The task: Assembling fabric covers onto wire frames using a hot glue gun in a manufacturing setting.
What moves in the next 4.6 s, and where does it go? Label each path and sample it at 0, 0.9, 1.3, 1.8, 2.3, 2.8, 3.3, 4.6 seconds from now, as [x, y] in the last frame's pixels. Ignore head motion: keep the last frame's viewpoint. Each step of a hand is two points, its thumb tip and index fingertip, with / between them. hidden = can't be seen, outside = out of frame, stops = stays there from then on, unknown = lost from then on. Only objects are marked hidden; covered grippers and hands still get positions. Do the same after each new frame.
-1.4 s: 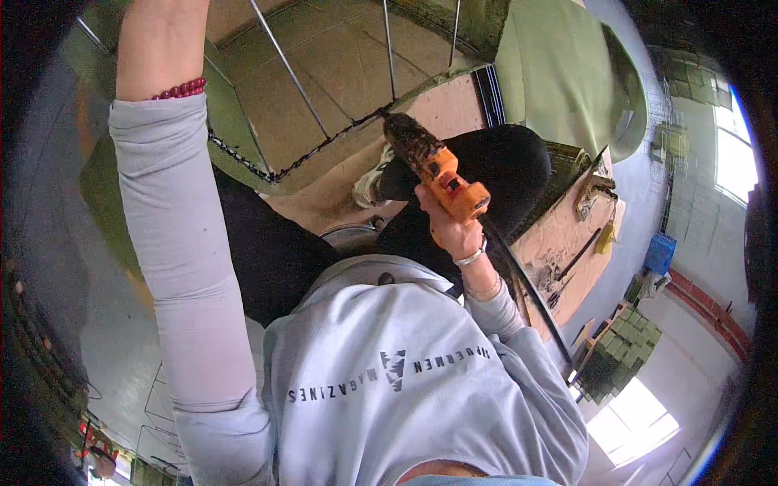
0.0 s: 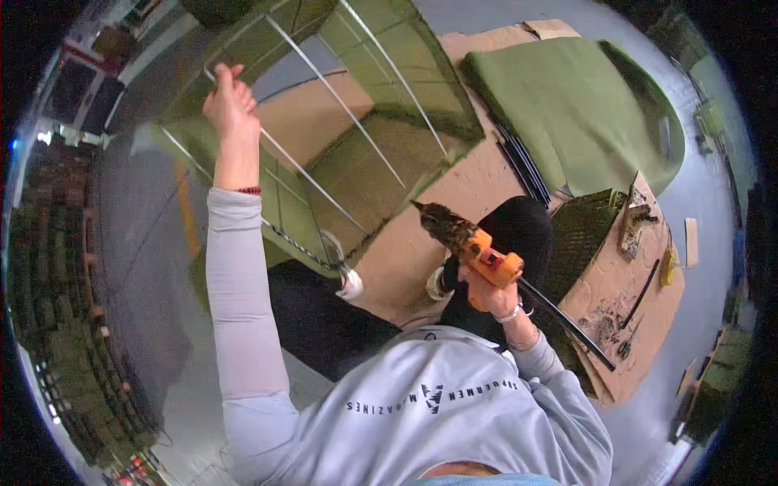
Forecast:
orange hot glue gun: [474, 247] [507, 233] [480, 136] [445, 111] [453, 114] [422, 107] [477, 226] [478, 244]
wire frame with green mesh cover: [334, 128] [334, 105] [347, 83] [369, 62] [373, 76] [333, 99] [320, 165] [321, 211]
left hand: [227, 60]/[248, 63] [196, 26]/[210, 28] [226, 38]/[235, 34] [284, 40]/[283, 45] [333, 35]/outside [272, 46]/outside [262, 110]/[230, 38] [245, 172]/[224, 110]
right hand: [460, 277]/[461, 262] [494, 253]/[494, 240] [484, 158]/[462, 139] [437, 118]/[428, 120] [446, 126]/[437, 125] [419, 128]/[417, 116] [465, 251]/[461, 236] [468, 267]/[465, 261]

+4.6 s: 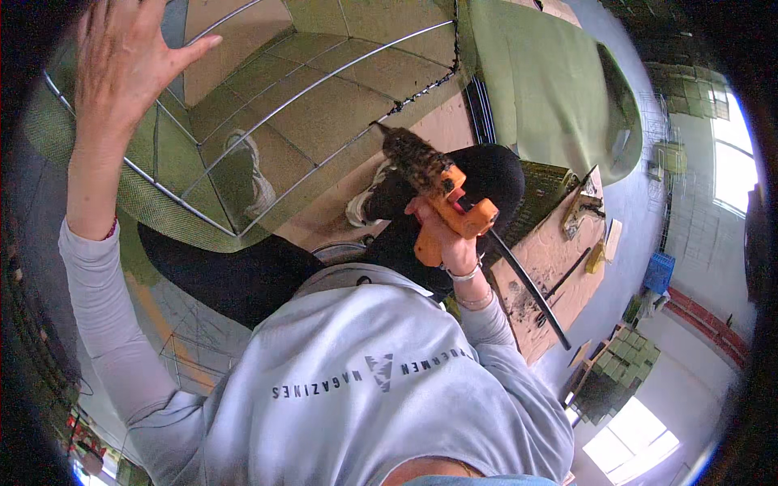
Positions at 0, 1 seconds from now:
left hand: [169, 47]/outside [190, 31]/outside

